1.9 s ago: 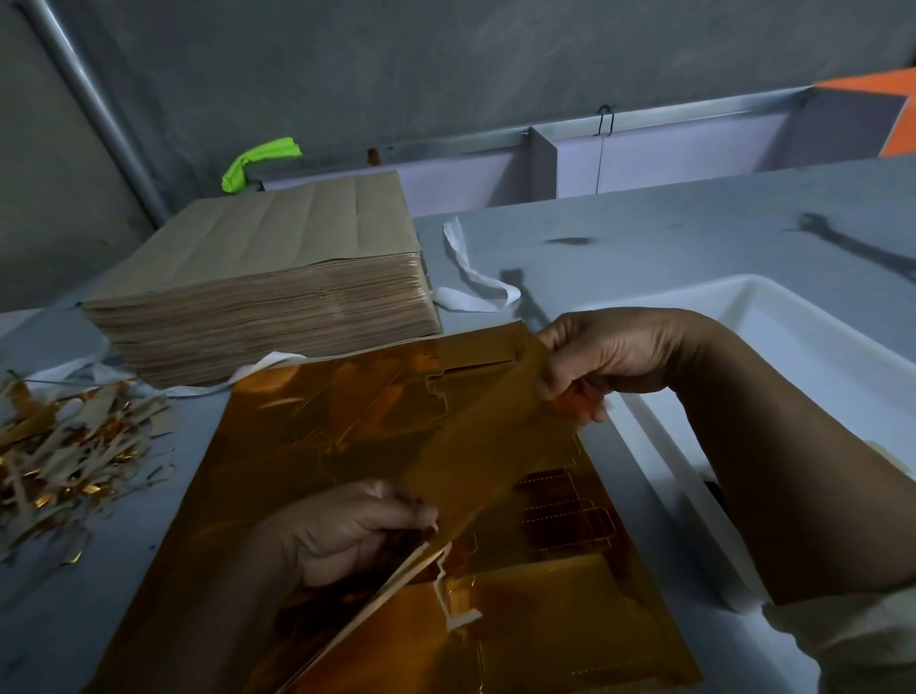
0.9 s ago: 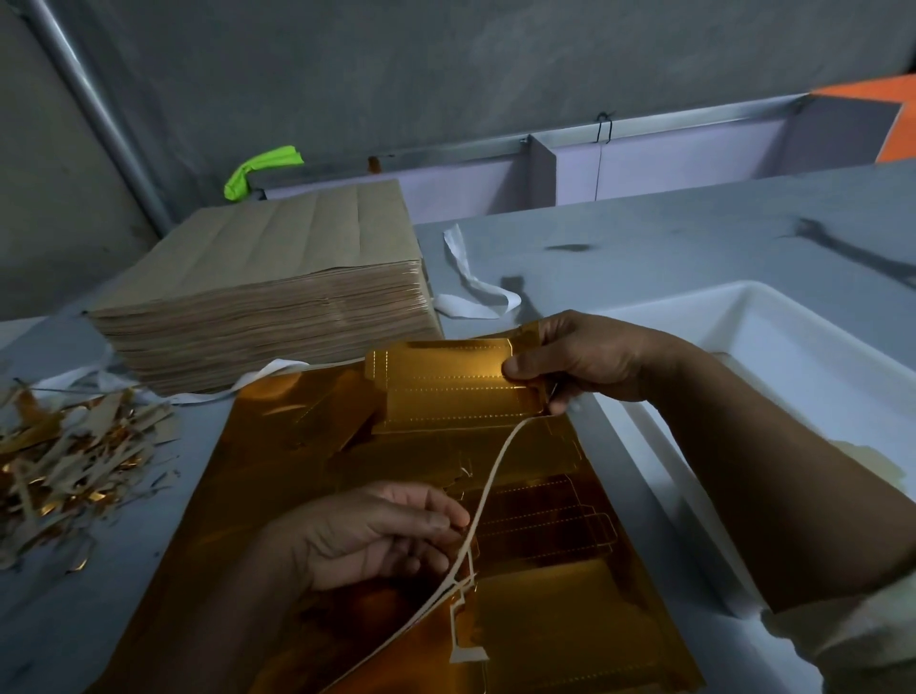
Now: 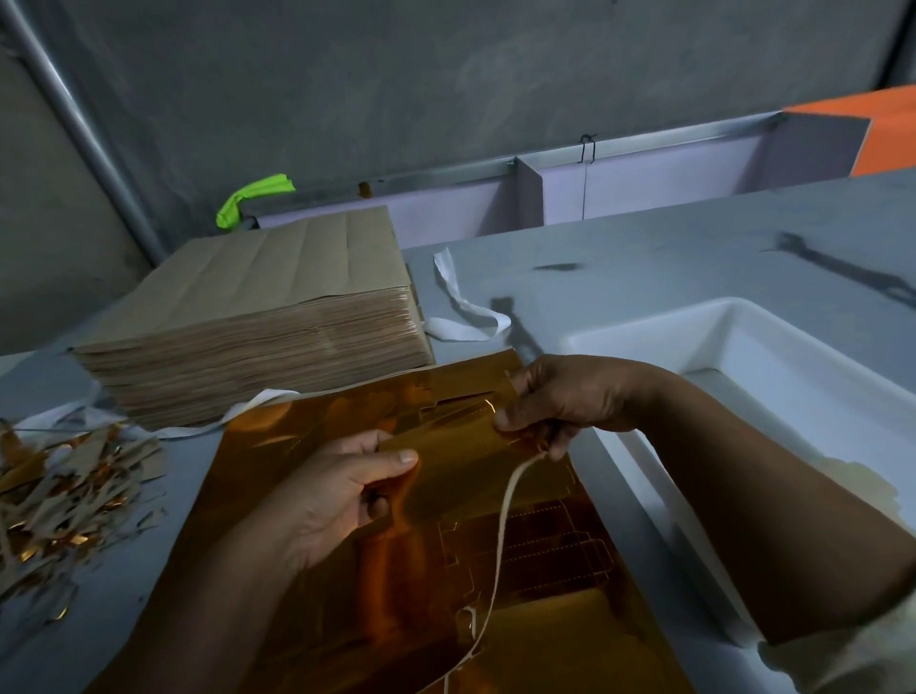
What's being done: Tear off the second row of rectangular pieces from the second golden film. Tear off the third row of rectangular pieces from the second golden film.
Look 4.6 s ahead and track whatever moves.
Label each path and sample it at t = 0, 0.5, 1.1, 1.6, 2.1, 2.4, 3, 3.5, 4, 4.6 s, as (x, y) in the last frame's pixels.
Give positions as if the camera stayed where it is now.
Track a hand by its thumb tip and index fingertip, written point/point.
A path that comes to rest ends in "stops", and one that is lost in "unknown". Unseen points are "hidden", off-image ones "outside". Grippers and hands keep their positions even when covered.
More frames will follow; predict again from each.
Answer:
large die-cut golden film sheet: (401, 558) (402, 559) (401, 556) (407, 554) (399, 554) (409, 553) (410, 546) (403, 545) (411, 517) (417, 497)
perforated rectangular golden piece: (451, 458) (409, 447) (344, 428) (333, 442) (321, 437) stops
perforated rectangular golden piece: hidden hidden (469, 380) (469, 380) (469, 380) (469, 380) (469, 380) (469, 380) (461, 366) (449, 348)
thin golden film trim strip: (499, 551) (498, 541) (509, 548) (508, 548) (520, 572) (558, 599) (492, 563) (546, 565) hidden hidden
left hand: (416, 461)/(419, 456) (378, 448)/(373, 439) (315, 435)/(307, 438) (310, 443)/(309, 441) (415, 419)/(419, 436) (522, 414)/(528, 446) (470, 422)/(483, 415) (473, 465)/(486, 456) (413, 410)/(391, 378) (447, 381)/(416, 342)
right hand: (496, 420)/(504, 432) (501, 427)/(513, 438) (499, 433)/(514, 444) (501, 439)/(515, 447) (508, 455)/(492, 459) (507, 497)/(499, 523) (476, 450)/(510, 500) (501, 414)/(502, 425) (507, 393)/(497, 389) (504, 390)/(480, 366)

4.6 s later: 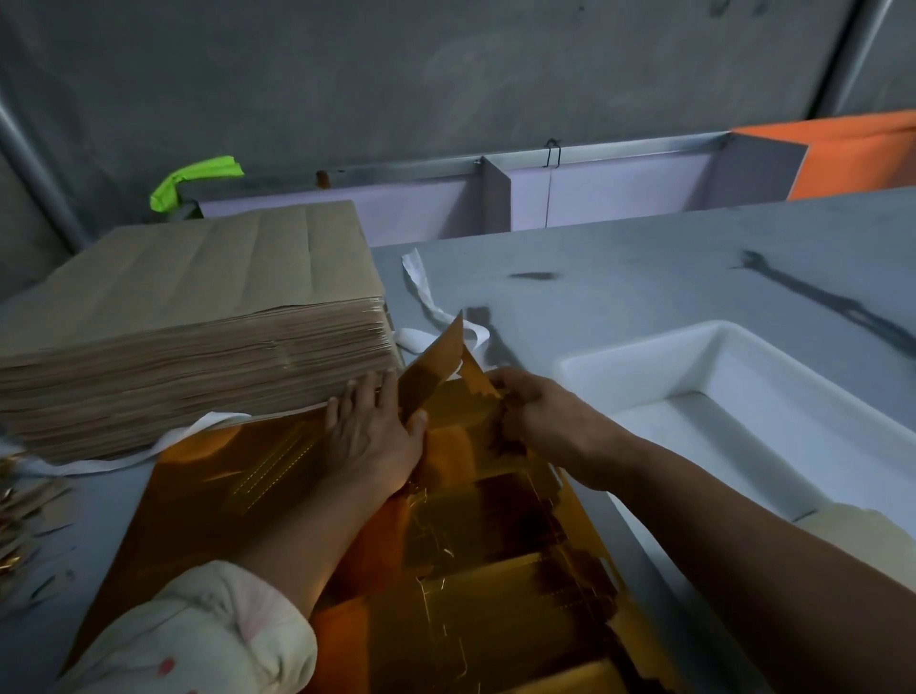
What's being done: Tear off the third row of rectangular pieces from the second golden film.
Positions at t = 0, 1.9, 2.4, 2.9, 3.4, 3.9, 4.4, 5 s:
large die-cut golden film sheet: (394, 544) (379, 530) (381, 540) (384, 555) (384, 552) (382, 546) (382, 553) (383, 592)
perforated rectangular golden piece: (437, 376) (414, 409) (421, 397) (412, 424) (416, 435) (333, 421) (300, 458) (298, 490)
right hand: (496, 422)/(469, 394) (486, 420)/(488, 442) (490, 401)/(487, 422) (491, 398)/(479, 417) (488, 406)/(481, 424) (494, 401)/(486, 418) (499, 405)/(491, 418) (480, 439)/(467, 398)

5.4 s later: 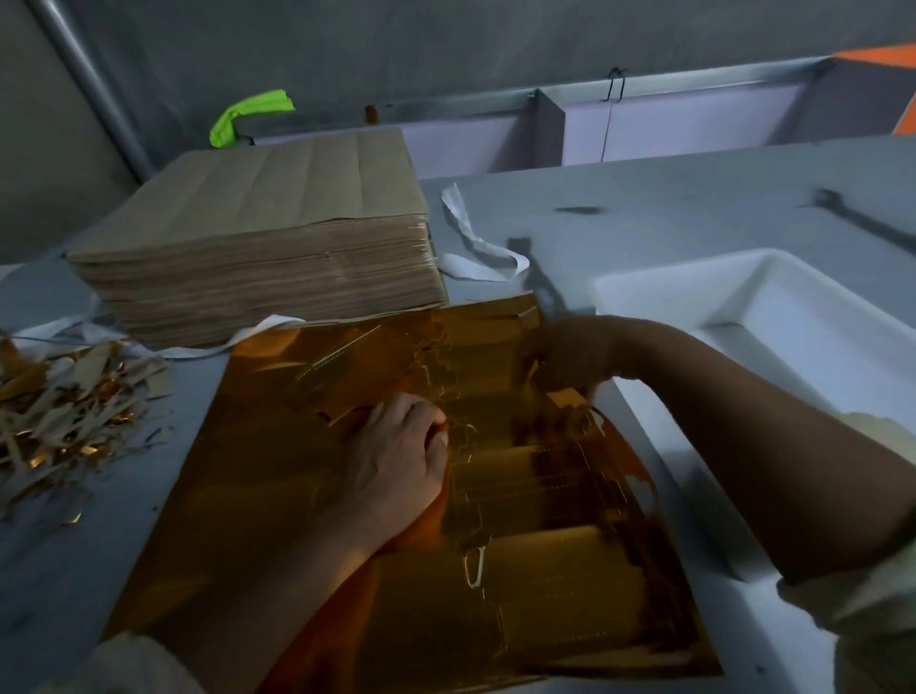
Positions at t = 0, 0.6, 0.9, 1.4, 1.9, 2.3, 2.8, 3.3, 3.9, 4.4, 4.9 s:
large die-cut golden film sheet: (422, 472) (423, 470) (425, 470) (426, 483) (417, 488) (422, 497) (420, 498) (418, 488) stops
thin golden film trim strip: hidden (552, 566) (552, 566) (498, 477) (442, 480) (415, 507) (375, 481) (380, 461) (389, 445) stops
left hand: (445, 428)/(445, 409) (448, 427)/(449, 408) (544, 450)/(553, 493) (532, 416)/(521, 442) (481, 394)/(482, 418) (454, 408)/(478, 419) (427, 484)/(417, 475) (421, 460)/(430, 456) (435, 422)/(427, 434) (434, 424)/(426, 441) (433, 429)/(415, 438)
right hand: (534, 381)/(515, 386) (573, 267)/(558, 256) (563, 267)/(562, 245) (549, 263)/(542, 236) (435, 384)/(413, 381) (441, 479)/(414, 475) (430, 435)/(428, 440) (430, 457)/(446, 460) (443, 453)/(451, 453) (440, 459)/(441, 460) (442, 467)/(445, 463)

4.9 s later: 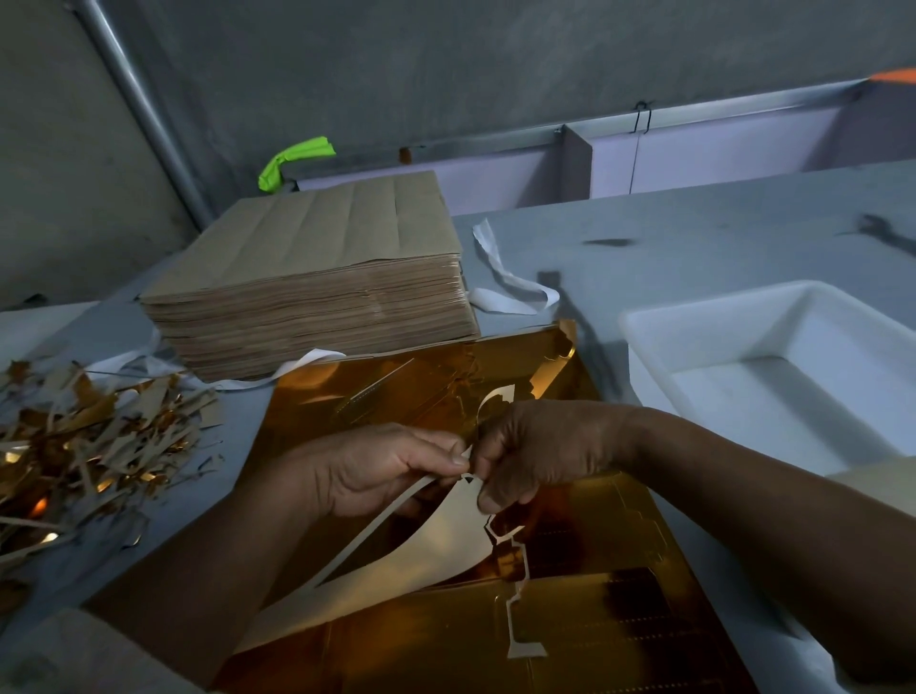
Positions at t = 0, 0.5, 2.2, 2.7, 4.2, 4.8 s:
large die-cut golden film sheet: (458, 527) (457, 521) hidden hidden hidden (432, 534)
thin golden film trim strip: (425, 481) (411, 467) hidden hidden hidden hidden
left hand: (467, 465)/(450, 474) (450, 456)/(440, 462) unknown

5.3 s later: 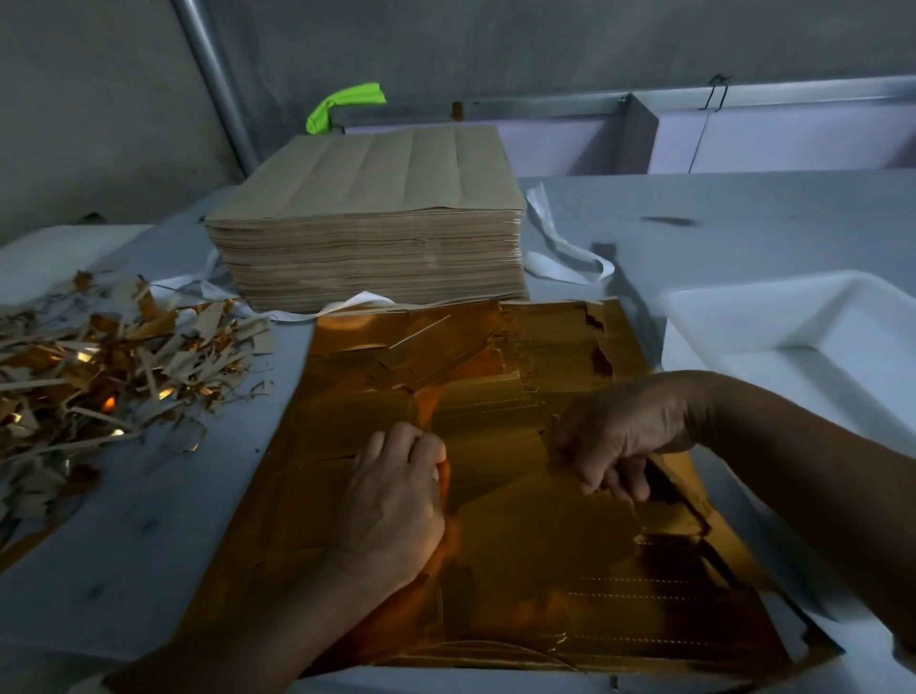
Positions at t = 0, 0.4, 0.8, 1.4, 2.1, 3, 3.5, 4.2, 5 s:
perforated rectangular golden piece: (544, 522) (522, 422) (514, 476) (511, 483) (494, 460) (500, 465) (507, 469) (532, 454) (527, 441)
left hand: (435, 474)/(444, 459) (438, 460)/(446, 448) (415, 417)/(428, 410) (416, 421)/(425, 418) (414, 416)/(428, 411) (417, 416)/(430, 409) (417, 420)/(428, 417) (420, 426)/(426, 419) (452, 435)/(440, 448)
right hand: (581, 487)/(583, 476) (568, 398)/(570, 393) (558, 447)/(555, 451) (546, 451)/(541, 452) (536, 457)/(512, 426) (533, 450)/(518, 427) (535, 454)/(516, 422) (571, 414)/(554, 408) (552, 400)/(555, 394)

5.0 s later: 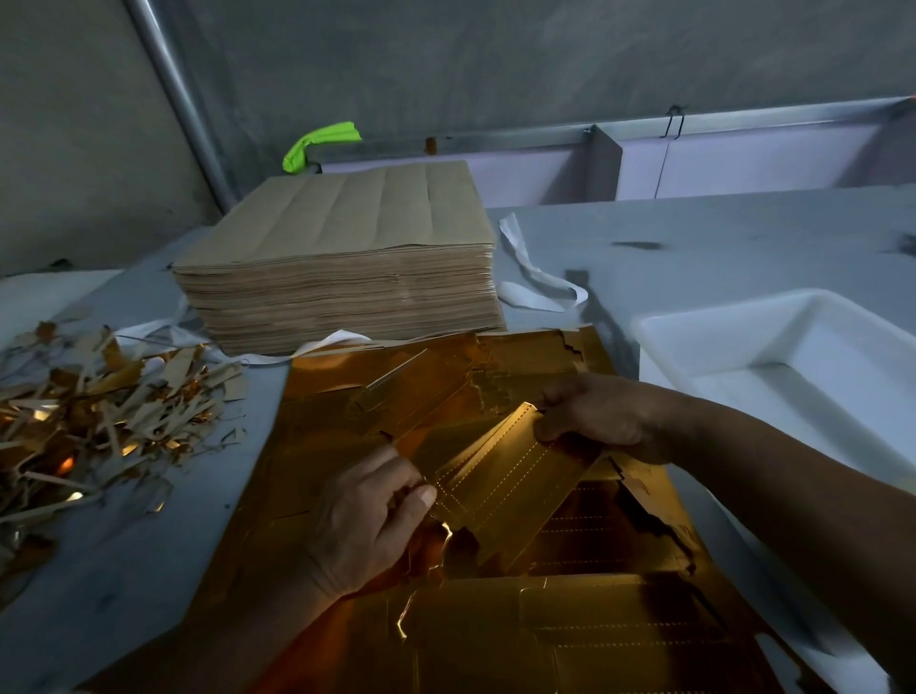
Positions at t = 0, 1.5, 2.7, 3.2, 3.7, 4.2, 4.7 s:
perforated rectangular golden piece: (508, 479) (509, 476) (496, 476) (497, 478) (502, 465) (516, 456) (451, 386)
left hand: (429, 479)/(420, 493) (436, 497)/(417, 506) (427, 473)/(419, 480) (429, 469)/(419, 479) (447, 448)/(444, 443) (485, 454)/(493, 438) (418, 389)/(428, 388)
right hand: (531, 435)/(534, 429) (529, 415)/(525, 416) (511, 389)/(508, 412) (516, 393)/(513, 414) (518, 393)/(522, 409) (529, 362)/(532, 391) (572, 331)/(567, 362)

